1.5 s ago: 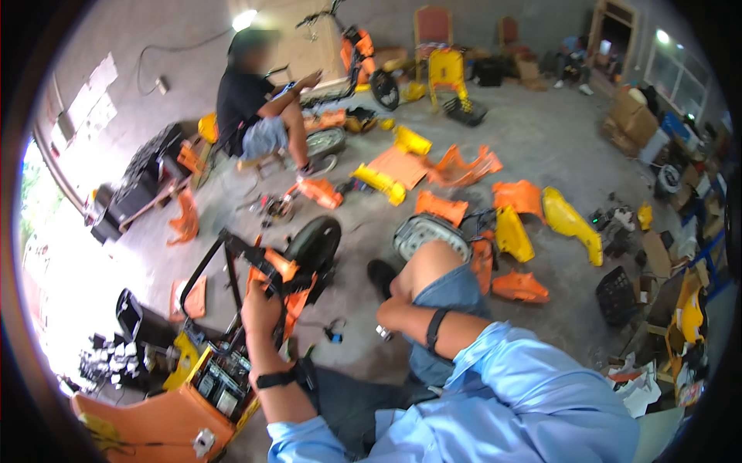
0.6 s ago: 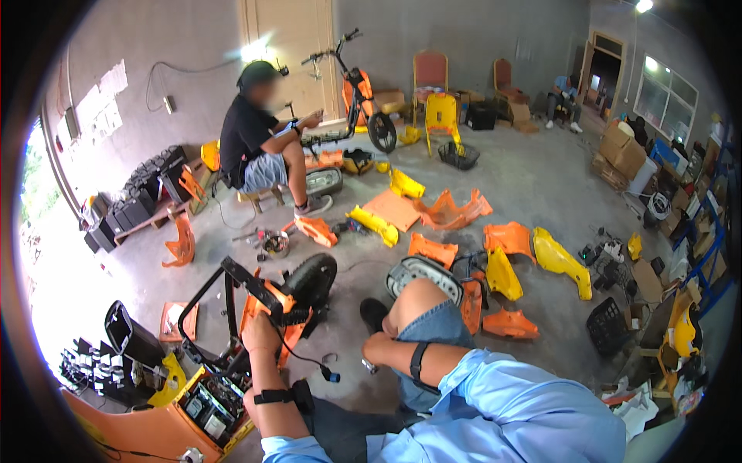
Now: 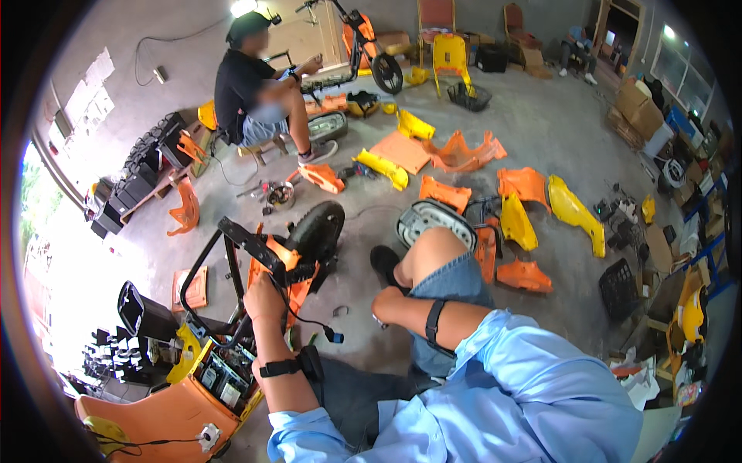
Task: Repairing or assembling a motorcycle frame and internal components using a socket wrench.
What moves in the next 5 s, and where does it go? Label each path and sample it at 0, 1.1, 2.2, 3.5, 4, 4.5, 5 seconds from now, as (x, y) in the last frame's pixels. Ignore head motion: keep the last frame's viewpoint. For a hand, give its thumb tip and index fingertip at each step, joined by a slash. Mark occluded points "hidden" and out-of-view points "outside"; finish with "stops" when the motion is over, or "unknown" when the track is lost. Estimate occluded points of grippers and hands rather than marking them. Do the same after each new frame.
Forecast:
ratchet socket wrench with red handle: (380, 322) (355, 266) (345, 262) (353, 260) (354, 255) (354, 260) (350, 261)
left hand: (278, 283)/(269, 281) (281, 286)/(276, 278) (280, 303)/(268, 283) (281, 308)/(274, 299) stops
right hand: (391, 315)/(386, 313) (366, 259)/(368, 257) (355, 251)/(356, 252) (359, 247)/(363, 248) (359, 242)/(364, 243) (358, 245)/(361, 246) (356, 249)/(358, 251)

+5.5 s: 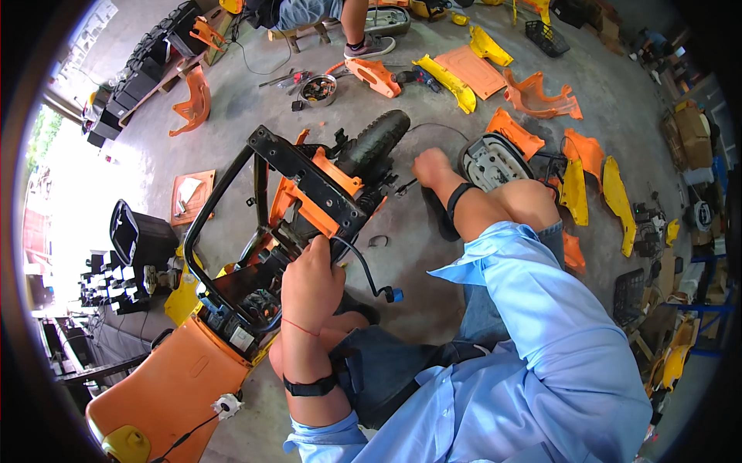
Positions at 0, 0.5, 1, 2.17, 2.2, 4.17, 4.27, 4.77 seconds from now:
ratchet socket wrench with red handle: (409, 184) (409, 183) (409, 183) (441, 223) (440, 222) (436, 263) stops
black cable with blue connector: (370, 278) (370, 278) (370, 278) (373, 247) (375, 247) (390, 238) (389, 234) (394, 213)
left hand: (332, 265)/(324, 253) (341, 266)/(329, 257) (340, 270)/(329, 262) (323, 246)/(316, 227) (324, 245)/(316, 227) (331, 208)/(318, 216) (329, 207)/(317, 216) (319, 201)/(312, 216)
right hand: (423, 171)/(424, 172) (425, 171)/(427, 173) (425, 170)/(427, 171) (469, 219)/(466, 216) (469, 219)/(465, 215) (457, 260)/(453, 251) (455, 261)/(453, 252) (453, 257)/(456, 246)

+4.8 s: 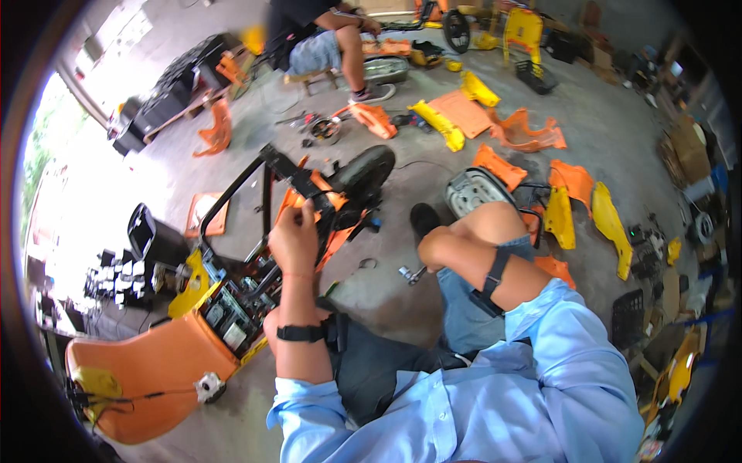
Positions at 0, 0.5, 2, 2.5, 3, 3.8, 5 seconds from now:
ratchet socket wrench with red handle: (417, 274) (415, 273) (401, 222) (397, 216) (393, 214) (394, 208) (397, 210)
black cable with blue connector: (364, 212) (361, 208) (340, 231) stops
left hand: (308, 202)/(303, 216) (286, 195)/(291, 211) (339, 220)/(318, 217) (340, 224)/(313, 215) (339, 222)/(313, 215) (328, 242)/(311, 249) (329, 245)/(317, 250)
right hand: (432, 272)/(436, 263) (421, 278)/(418, 277) (415, 217)/(414, 216) (411, 213)/(411, 215) (405, 212)/(407, 214) (407, 198)/(407, 193) (411, 195)/(416, 196)

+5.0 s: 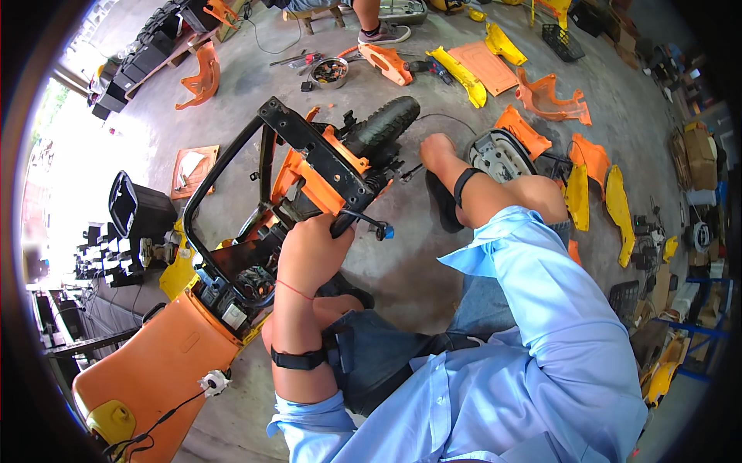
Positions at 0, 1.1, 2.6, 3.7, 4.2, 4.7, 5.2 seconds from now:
ratchet socket wrench with red handle: (414, 170) (414, 169) (418, 267) (415, 267) (415, 267) (389, 270) (409, 265)
left hand: (350, 231)/(333, 234) (347, 237)/(336, 237) (350, 220)/(335, 221) (355, 218)/(338, 221) stops
right hand: (432, 156)/(436, 157) (432, 155)/(436, 156) (432, 266)/(430, 261) (432, 263)/(431, 258) (432, 262)/(430, 257) (410, 266)/(408, 262) (429, 267)/(434, 265)

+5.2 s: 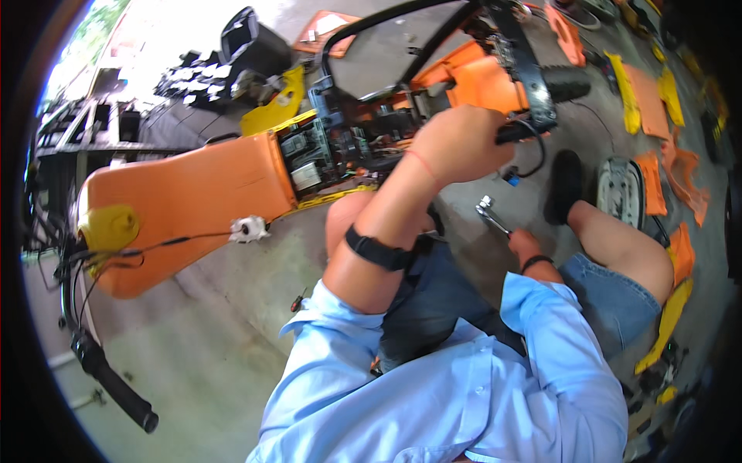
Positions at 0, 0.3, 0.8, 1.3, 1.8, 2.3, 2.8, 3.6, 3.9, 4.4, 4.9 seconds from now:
small curved metal clamp: (490, 171) (490, 171) (490, 171) (490, 171) (525, 168) (537, 151) (545, 143) (552, 129) (554, 129) (519, 198) (516, 183)
left hand: (508, 147)/(491, 138) (493, 153)/(477, 147) (488, 160)/(478, 156) (478, 157)/(465, 155) (474, 139)/(457, 139) (483, 130)/(466, 130) (475, 136)/(457, 133) (475, 154)/(461, 147) (480, 159)/(468, 151) (496, 154)/(476, 148) (497, 160)/(479, 155)
right hand: (509, 239)/(513, 240) (511, 239)/(510, 240) (488, 186)/(487, 182) (494, 191)/(493, 189) (517, 175)/(519, 173) (525, 151)/(529, 153) (528, 141)/(548, 138) (538, 136)/(557, 121) (539, 136)/(559, 121) (508, 201)/(523, 190) (509, 238)/(514, 238)

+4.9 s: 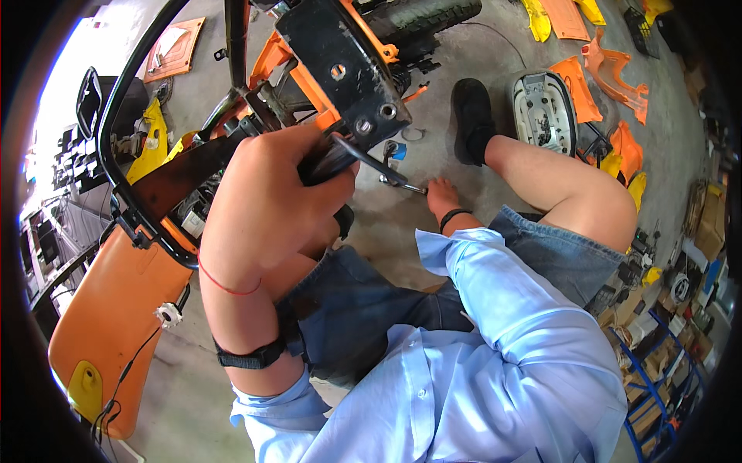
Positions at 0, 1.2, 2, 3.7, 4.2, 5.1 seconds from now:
ratchet socket wrench with red handle: (417, 189) (463, 163) (438, 123) (467, 94) (454, 85) (455, 86)
left hand: (344, 178)/(321, 174) (340, 122)/(328, 111) (340, 129)/(323, 114) (332, 138)/(306, 133) (347, 144)/(327, 141) (344, 146)/(325, 144)
right hand: (427, 189)/(432, 187) (489, 124)/(488, 120) (458, 94)/(456, 95) (460, 78)/(468, 70) (471, 68)/(475, 71) (475, 62)/(478, 65)

